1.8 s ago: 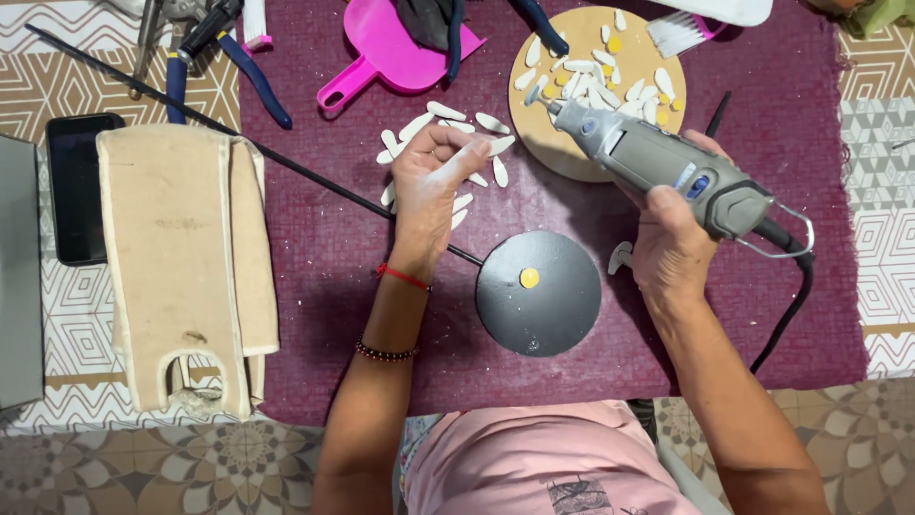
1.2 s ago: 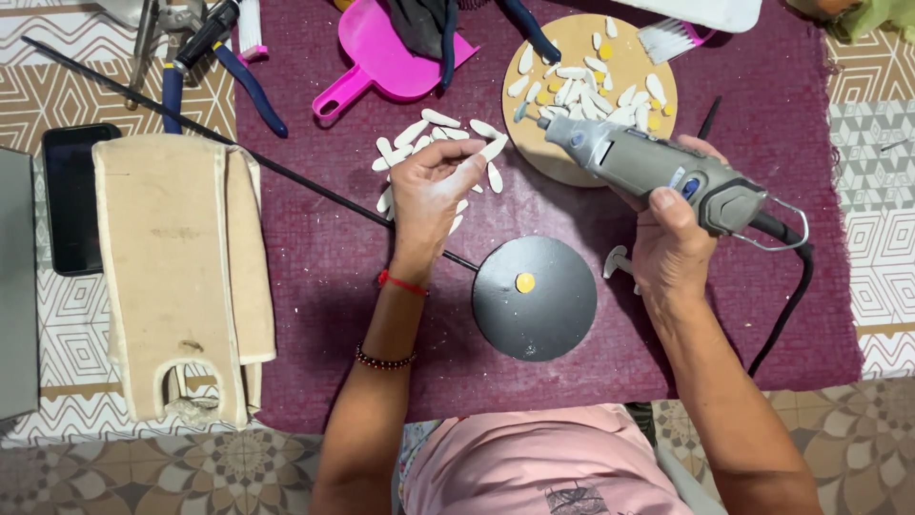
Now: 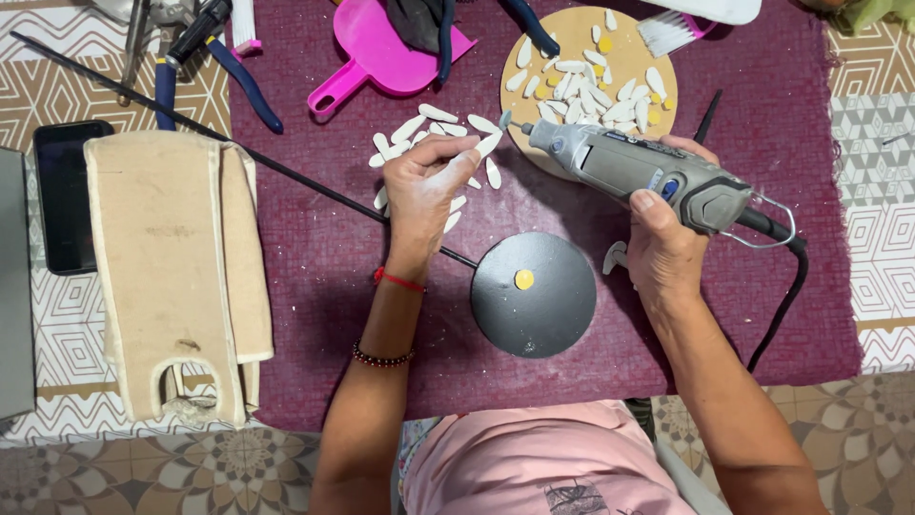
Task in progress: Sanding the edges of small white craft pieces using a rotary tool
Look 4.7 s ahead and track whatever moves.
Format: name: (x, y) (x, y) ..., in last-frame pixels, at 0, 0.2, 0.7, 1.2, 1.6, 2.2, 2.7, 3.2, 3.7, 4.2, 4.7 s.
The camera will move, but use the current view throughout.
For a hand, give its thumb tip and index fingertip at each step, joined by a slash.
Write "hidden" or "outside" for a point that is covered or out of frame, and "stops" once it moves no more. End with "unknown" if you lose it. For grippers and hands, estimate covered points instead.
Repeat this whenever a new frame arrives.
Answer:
grey rotary tool: (639, 169) (638, 169) (637, 170) (637, 170) (638, 169) (637, 170) (638, 170) (668, 154) (639, 90) (697, 121) (694, 143)
white petal-shaped piece: (488, 145) (487, 145) (488, 145) (487, 144) (488, 144) (487, 144) (489, 145) (482, 157) (493, 173) stops
white petal-shaped piece: (610, 259) (610, 259) (610, 259) (610, 259) (610, 259) (610, 259) (610, 259) (610, 259) (610, 259) (582, 237) (549, 189)
white petal-shaped piece: (623, 260) (623, 260) (623, 260) (623, 260) (623, 260) (623, 260) (623, 260) (623, 260) (623, 260) (593, 224) (602, 216)
left hand: (478, 154)/(473, 139) (479, 155)/(474, 139) (478, 155)/(473, 139) (478, 154)/(472, 139) (479, 155)/(473, 139) (477, 154)/(472, 138) (479, 155)/(472, 139) (457, 153)/(467, 148) (462, 197)/(504, 176) (596, 241)/(582, 225) (548, 195)/(551, 173)
right hand: (632, 190)/(673, 136) (631, 191)/(672, 134) (635, 190)/(673, 138) (636, 188)/(673, 136) (634, 190)/(673, 138) (634, 187)/(672, 135) (634, 186)/(672, 137) (672, 178)/(705, 137) (652, 115)/(682, 68) (711, 145)/(743, 104) (705, 166)/(732, 129)

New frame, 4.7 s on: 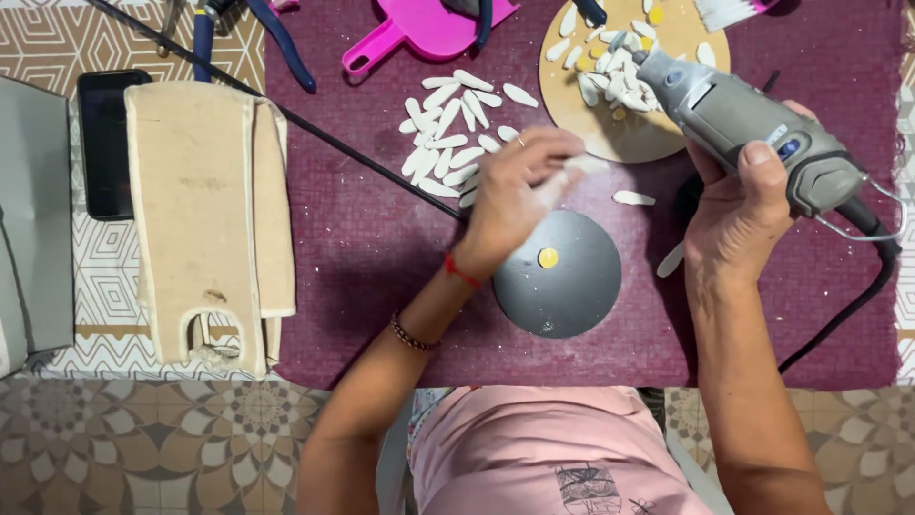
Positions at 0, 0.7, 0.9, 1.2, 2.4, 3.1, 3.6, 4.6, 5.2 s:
grey rotary tool: (743, 126) (682, 161) (681, 164) (680, 164) (701, 146) (700, 144) (701, 144) (670, 178) (658, 179)
white petal-shaped piece: (583, 166) (514, 120) (519, 118) (534, 119) (507, 118) (511, 113) (510, 115) (517, 126) (516, 128)
left hand: (581, 173)/(586, 150) (503, 135)/(473, 115) (512, 132)/(465, 111) (524, 131)/(488, 104) (490, 117)/(504, 91) (489, 109)/(479, 121) (506, 124)/(496, 111) (526, 127)/(511, 132) (518, 131)/(507, 130)
right hand: (753, 151)/(787, 113) (669, 183)/(730, 128) (670, 190)/(730, 130) (666, 192)/(726, 134) (706, 177)/(748, 126) (706, 174)/(745, 123) (707, 174)/(745, 122) (648, 212)/(715, 151) (635, 220)/(692, 156)

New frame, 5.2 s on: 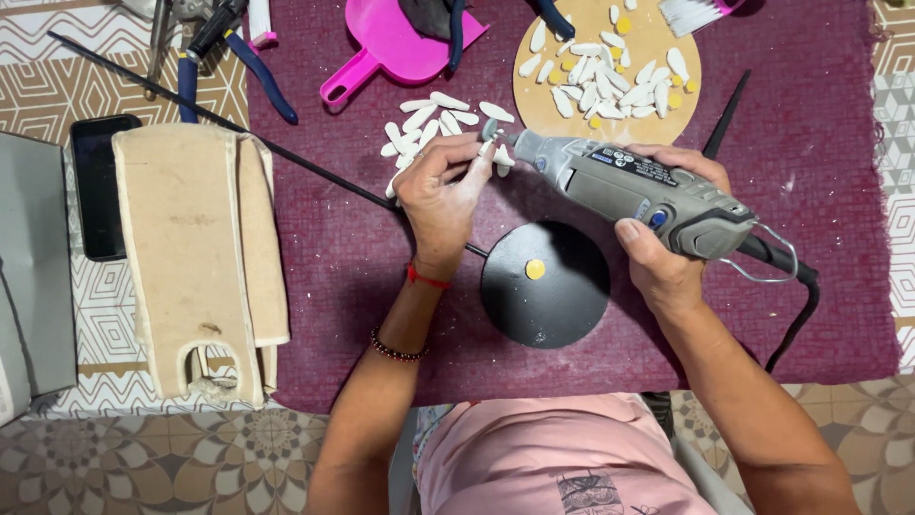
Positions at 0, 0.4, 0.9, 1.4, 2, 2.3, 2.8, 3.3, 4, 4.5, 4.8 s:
grey rotary tool: (631, 187) (629, 187) (632, 189) (629, 188) (633, 185) (631, 187) (640, 182) (635, 185) (631, 189) (641, 180) (653, 172)
right hand: (610, 229)/(662, 162) (609, 227)/(662, 161) (615, 226)/(664, 158) (608, 229)/(659, 160) (611, 227)/(665, 157) (612, 227)/(662, 159) (626, 220)/(674, 150) (614, 223)/(668, 154) (611, 230)/(661, 161) (623, 218)/(675, 147) (643, 205)/(693, 140)

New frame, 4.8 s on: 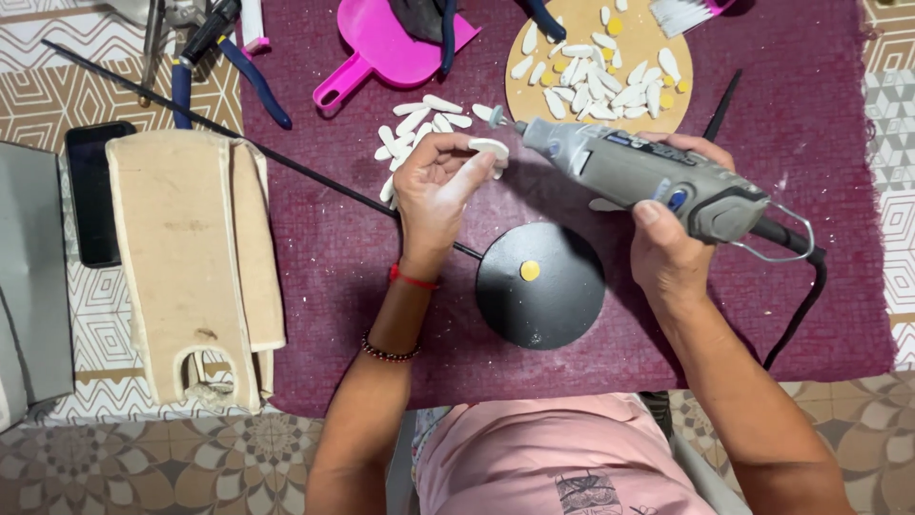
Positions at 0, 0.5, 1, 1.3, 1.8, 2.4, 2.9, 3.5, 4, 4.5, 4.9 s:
left hand: (495, 155)/(483, 142) (482, 162)/(478, 154) (484, 162)/(479, 151) (482, 159)/(478, 148) (479, 158)/(475, 149) (475, 154)/(471, 144) (470, 149)/(465, 142) (466, 146)/(461, 138) (469, 147)/(464, 140) (482, 159)/(478, 149) (486, 162)/(480, 152)

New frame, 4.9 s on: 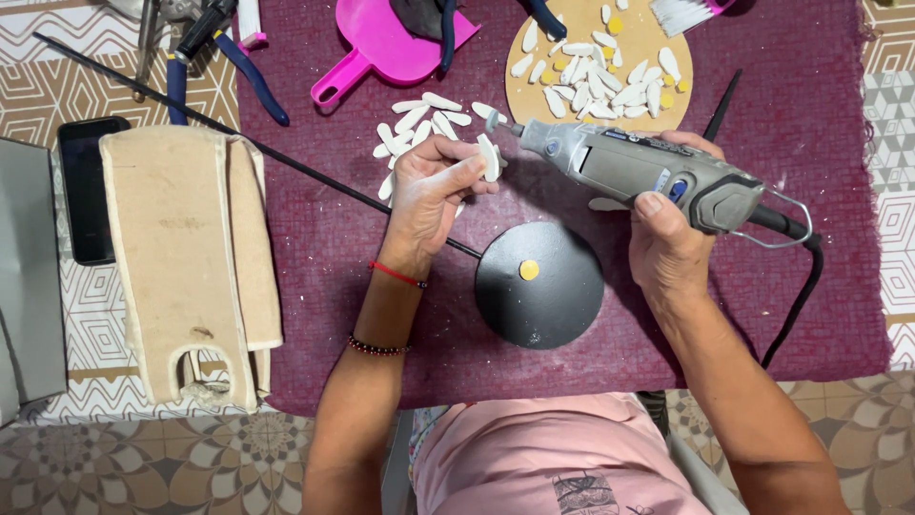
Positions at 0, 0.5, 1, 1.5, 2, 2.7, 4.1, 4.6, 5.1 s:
grey rotary tool: (642, 169) (639, 170) (637, 171) (637, 171) (635, 173) (634, 180) (624, 177) stops
white petal-shaped piece: (489, 159) (487, 158) (483, 156) (479, 153) (471, 148) (463, 141) (479, 162) (476, 162) (472, 159)
left hand: (484, 162)/(478, 152) (481, 160)/(477, 150) (477, 156)/(473, 146) (473, 153)/(469, 144) (467, 148)/(461, 139) (456, 142)/(451, 131) (467, 158)/(440, 122) (465, 155)/(439, 125) (460, 152)/(434, 126)
right hand: (643, 196)/(678, 135) (641, 197)/(675, 136) (638, 197)/(670, 137) (636, 200)/(670, 139) (635, 201)/(667, 138) (631, 207)/(663, 144) (618, 213)/(661, 143) stops

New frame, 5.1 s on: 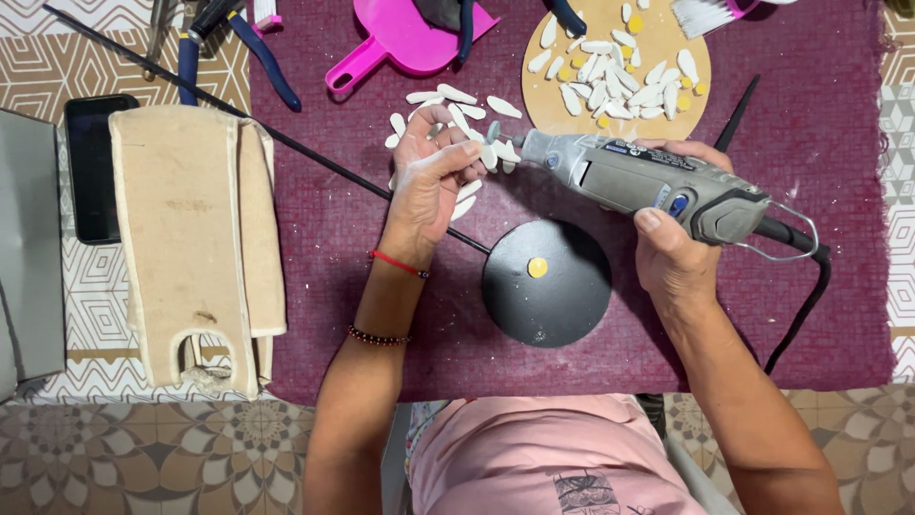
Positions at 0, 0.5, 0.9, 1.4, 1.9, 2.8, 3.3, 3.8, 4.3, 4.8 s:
grey rotary tool: (645, 179) (644, 179) (643, 181) (666, 171) (649, 206) (657, 186) (635, 201) stops
white petal-shaped piece: (486, 153) (479, 146) (474, 141) (475, 126) (495, 130) stops
left hand: (475, 145)/(449, 117) (471, 141)/(441, 116) (466, 138)/(435, 116) (475, 130)/(466, 100) (492, 137)/(478, 152) (498, 142)/(485, 142) (494, 142)/(481, 152) stops
right hand: (638, 213)/(684, 144) (637, 213)/(681, 145) (636, 215)/(681, 145) (673, 206)/(707, 143) (625, 249)/(699, 189) (619, 218)/(708, 150) (600, 240)/(667, 176) (604, 240)/(673, 178) (601, 247)/(671, 183) (599, 246)/(669, 182)

